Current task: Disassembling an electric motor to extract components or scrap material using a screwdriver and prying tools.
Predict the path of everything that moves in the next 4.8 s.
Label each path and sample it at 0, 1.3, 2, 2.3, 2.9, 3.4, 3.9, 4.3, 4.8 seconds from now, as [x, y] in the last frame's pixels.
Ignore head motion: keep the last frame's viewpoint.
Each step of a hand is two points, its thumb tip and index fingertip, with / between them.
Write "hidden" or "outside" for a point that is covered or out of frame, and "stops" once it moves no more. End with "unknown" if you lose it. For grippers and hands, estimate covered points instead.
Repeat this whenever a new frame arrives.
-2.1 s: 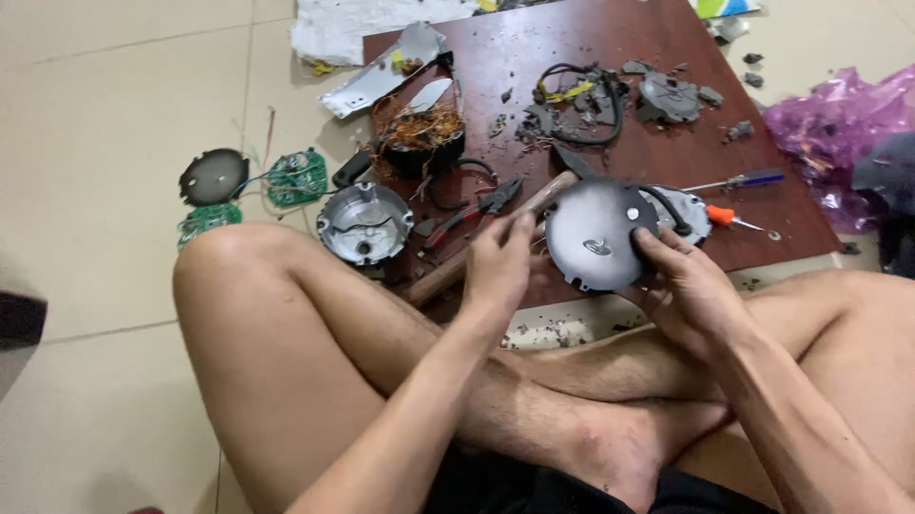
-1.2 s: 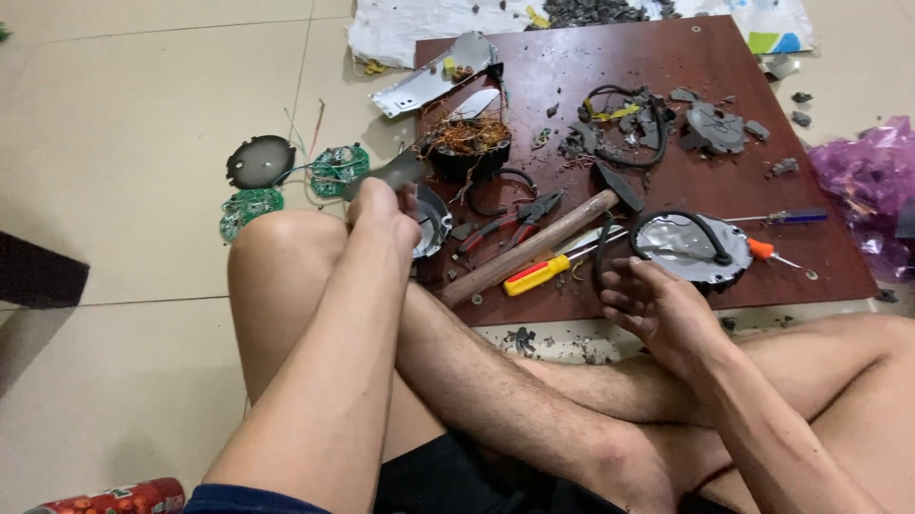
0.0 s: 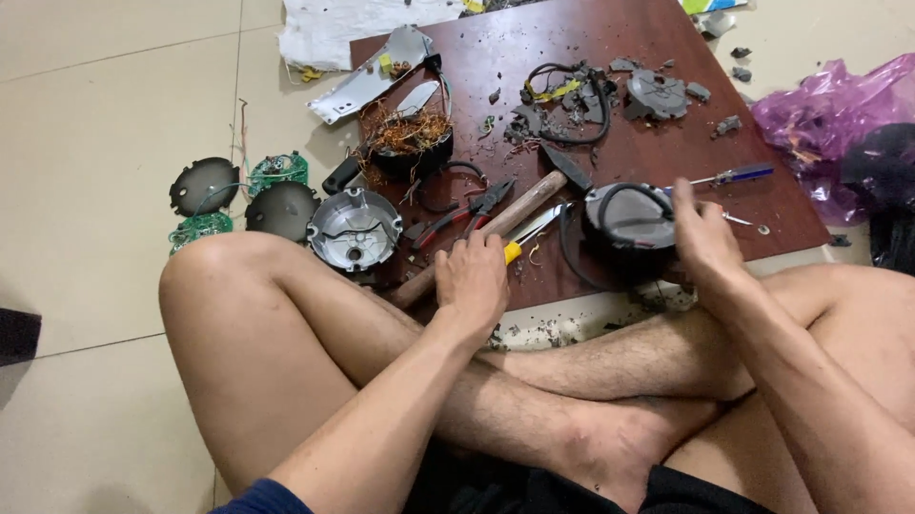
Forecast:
round gray motor with black cable: [631, 228] [616, 236] [616, 236] [616, 236] [628, 243] [608, 268] [616, 278] stops
stubby blue and orange screwdriver: [732, 218] [684, 197] [698, 212] [703, 187] [554, 250] [544, 277] [556, 284] [566, 291] [552, 292]
long blue-handled screwdriver: [718, 177] [718, 177] [691, 204] [682, 213] [708, 219] stops
left hand: [498, 273]/[492, 252] [495, 267]/[501, 245] [502, 258]/[508, 242] [528, 222]/[521, 207] [564, 254]/[565, 244] [547, 285]/[555, 286] [568, 288]/[569, 293] [568, 286]/[570, 278] [554, 292]/[564, 281]
right hand: [671, 180]/[690, 212] [693, 195]/[694, 172] [684, 223]/[708, 197] [706, 202]/[715, 197] [593, 217]/[661, 202] [585, 283]/[611, 225] [592, 288]/[610, 231] stops

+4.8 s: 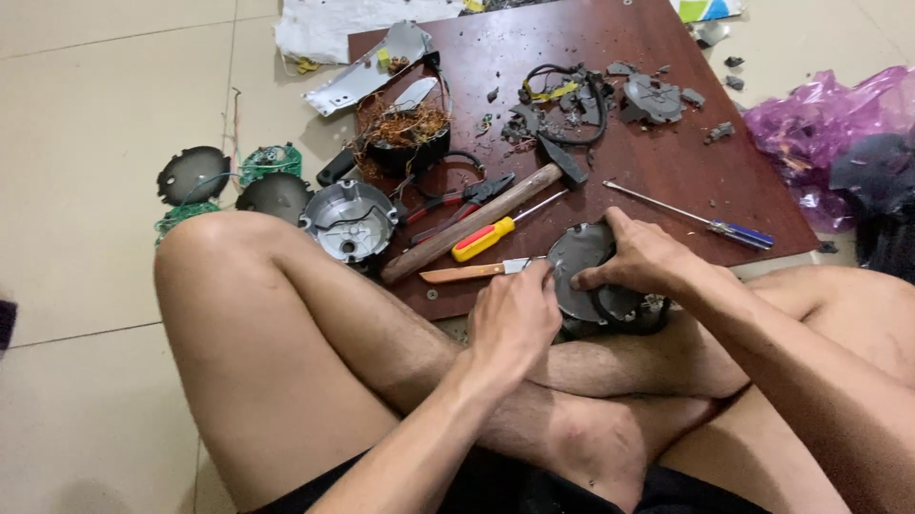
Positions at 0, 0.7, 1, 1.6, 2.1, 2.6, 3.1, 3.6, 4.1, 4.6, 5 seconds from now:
stubby blue and orange screwdriver: [546, 278] [559, 268] [564, 264] [562, 263] hidden hidden hidden [600, 256] [602, 259] hidden hidden
left hand: [546, 285]/[556, 275] [565, 276]/[562, 273] [569, 265]/[573, 261] [562, 271]/[562, 273] [571, 265]/[567, 266] [588, 261]/[582, 269] [605, 258]/[588, 258] [605, 264]/[607, 257] [583, 254]/[594, 258] [589, 259]/[594, 260] [590, 260]/[592, 258]
right hand: [580, 285]/[604, 235] [579, 284]/[602, 237] [581, 273]/[607, 239] [580, 283]/[609, 238] [581, 286]/[607, 239] [588, 281]/[614, 245] [610, 280]/[628, 244] [629, 292]/[625, 239] [616, 260]/[631, 218] [628, 254]/[635, 242] [629, 246]/[641, 239]

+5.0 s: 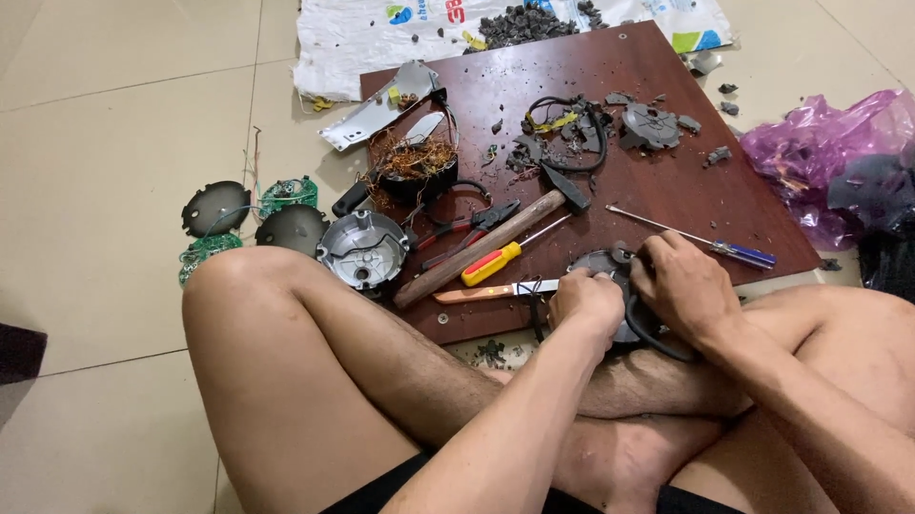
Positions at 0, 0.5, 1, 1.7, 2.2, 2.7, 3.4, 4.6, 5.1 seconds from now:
round gray motor with black cable: [616, 294] [617, 298] [619, 296] [618, 298] [620, 294] [623, 296] [623, 300] [605, 304] [596, 305]
flat gray potting fragment: hidden hidden hidden hidden [668, 255] hidden hidden [707, 286] [707, 286]
left hand: [600, 280]/[602, 278] [607, 282]/[611, 283] [604, 282]/[605, 281] [601, 284]/[606, 283] [597, 280]/[602, 283] [600, 280]/[604, 280] [607, 281]/[604, 280] [568, 283]/[568, 284] [540, 309]/[540, 300]
right hand: [637, 266]/[649, 259] [634, 275]/[641, 268] [635, 279]/[648, 272] [638, 271]/[640, 270] [659, 262]/[675, 264] [628, 248]/[630, 234] [624, 262]/[637, 260] [584, 308]/[609, 258] [582, 307]/[602, 259]

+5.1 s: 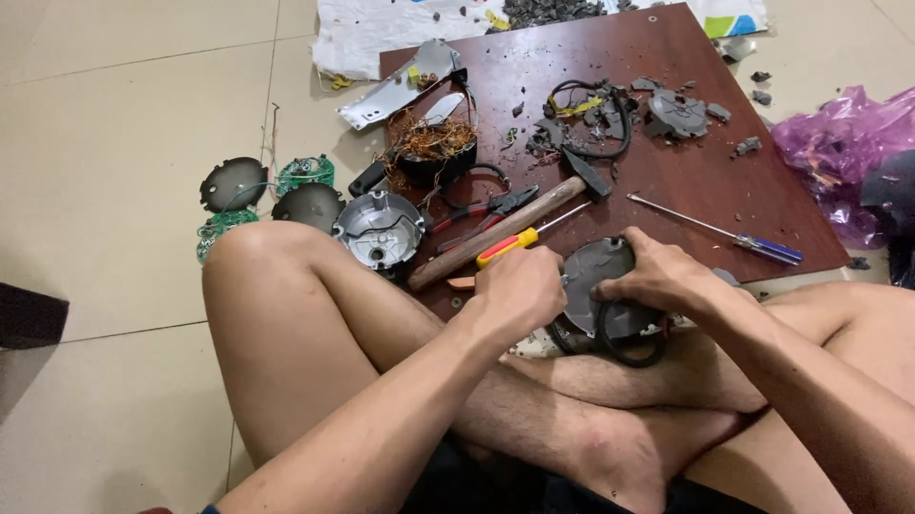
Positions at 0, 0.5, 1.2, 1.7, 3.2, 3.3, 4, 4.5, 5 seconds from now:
round gray motor with black cable: [609, 291] [625, 286] [616, 290] [614, 290] [619, 294] [627, 293] stops
stubby blue and orange screwdriver: hidden hidden hidden [550, 283] hidden hidden [543, 274] [554, 264] [551, 283]
left hand: [552, 292]/[552, 284] [571, 282]/[572, 285] [563, 286]/[561, 284] [547, 293]/[545, 288] [558, 269]/[561, 271] [574, 279]/[574, 282] [562, 277]/[557, 271] [575, 263]/[567, 256] [555, 293]/[551, 280]
right hand: [594, 292]/[617, 246] [608, 287]/[627, 248] [600, 297]/[617, 258] [597, 306]/[613, 255] [616, 241]/[614, 244] [617, 243]/[616, 245] [625, 237]/[618, 238] [640, 242]/[631, 237] [600, 249]/[619, 232]

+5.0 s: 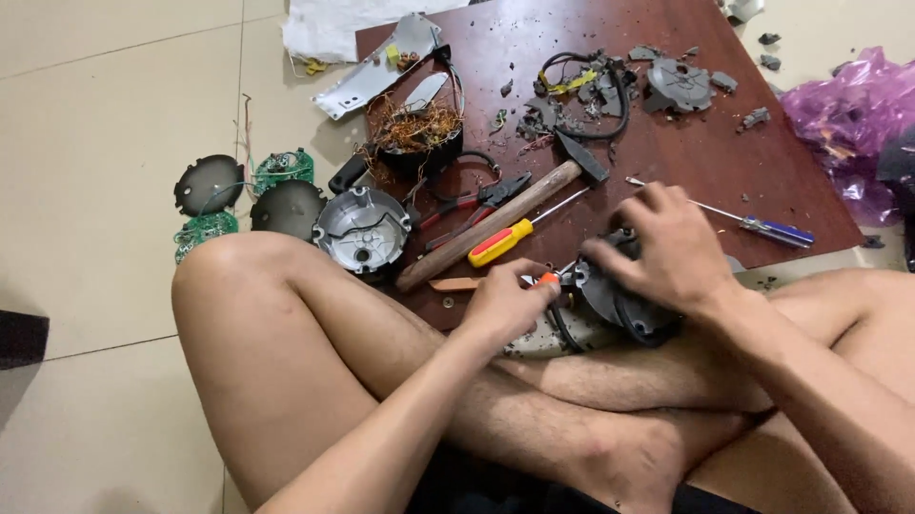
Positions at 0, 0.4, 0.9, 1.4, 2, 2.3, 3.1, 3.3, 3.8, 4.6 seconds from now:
stubby blue and orange screwdriver: [546, 281] [536, 286] [564, 278] [568, 284] [571, 290] [573, 293] [565, 289] [565, 292] [573, 270] [542, 281]
left hand: [550, 293]/[546, 277] [540, 296]/[538, 280] [569, 286]/[572, 280] [577, 283]/[564, 288] [604, 286]/[587, 290] [574, 306]/[568, 301] [575, 291]/[571, 291] [572, 292]/[572, 291] [575, 280]/[576, 280] [544, 285]/[547, 281]
right hand: [597, 245]/[617, 226] [592, 251]/[615, 244] [588, 282]/[638, 240] [591, 297]/[628, 231] [623, 285]/[632, 216] [601, 286]/[635, 224] [605, 279]/[634, 218] [605, 279]/[629, 212] [603, 265]/[634, 210] [592, 274]/[634, 196]

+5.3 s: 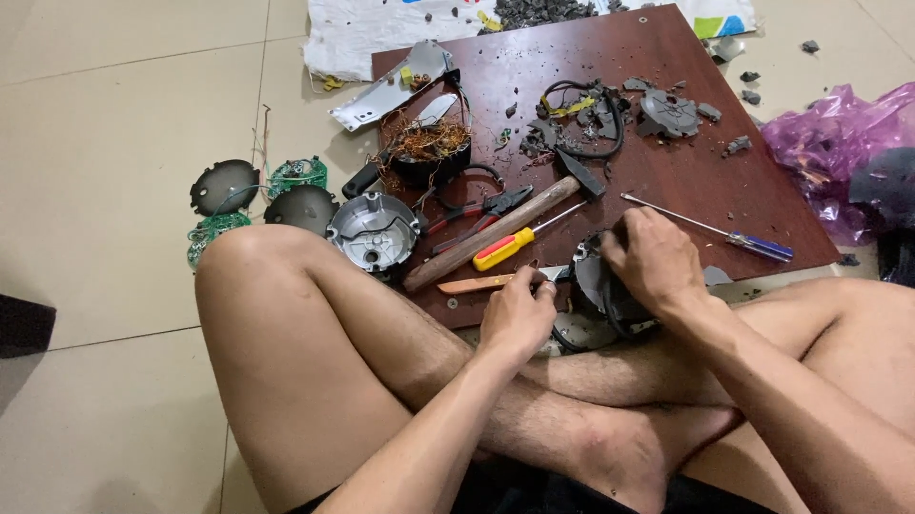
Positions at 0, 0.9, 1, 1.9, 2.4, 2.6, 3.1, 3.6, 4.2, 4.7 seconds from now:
round gray motor with black cable: [618, 277] [641, 280] [641, 280] [641, 280] [641, 280] [641, 280] [622, 282] [601, 294] [616, 288] [630, 278]
stubby blue and orange screwdriver: [543, 281] [524, 275] [522, 275] [470, 218] [447, 233] stops
long blue-handled screwdriver: [711, 227] [711, 227] [711, 227] [709, 232] [756, 180] [644, 205] [556, 288] [536, 296] [565, 286] [586, 279]
left hand: [550, 289]/[549, 287] [536, 290]/[513, 255] [535, 290]/[510, 257] [489, 243]/[484, 246] [574, 251]/[569, 240] [629, 272]/[623, 253] [549, 318]/[542, 322] [515, 319]/[527, 326] [558, 295]/[552, 310] [567, 310]/[576, 298]
right hand: [610, 240]/[623, 238] [721, 242]/[759, 213] [702, 243]/[718, 238] [727, 258]/[728, 257] [719, 211]/[727, 209] [624, 230]/[622, 232] [607, 279]/[639, 242] [582, 297]/[599, 242] [602, 294]/[605, 250] [613, 274]/[632, 247]

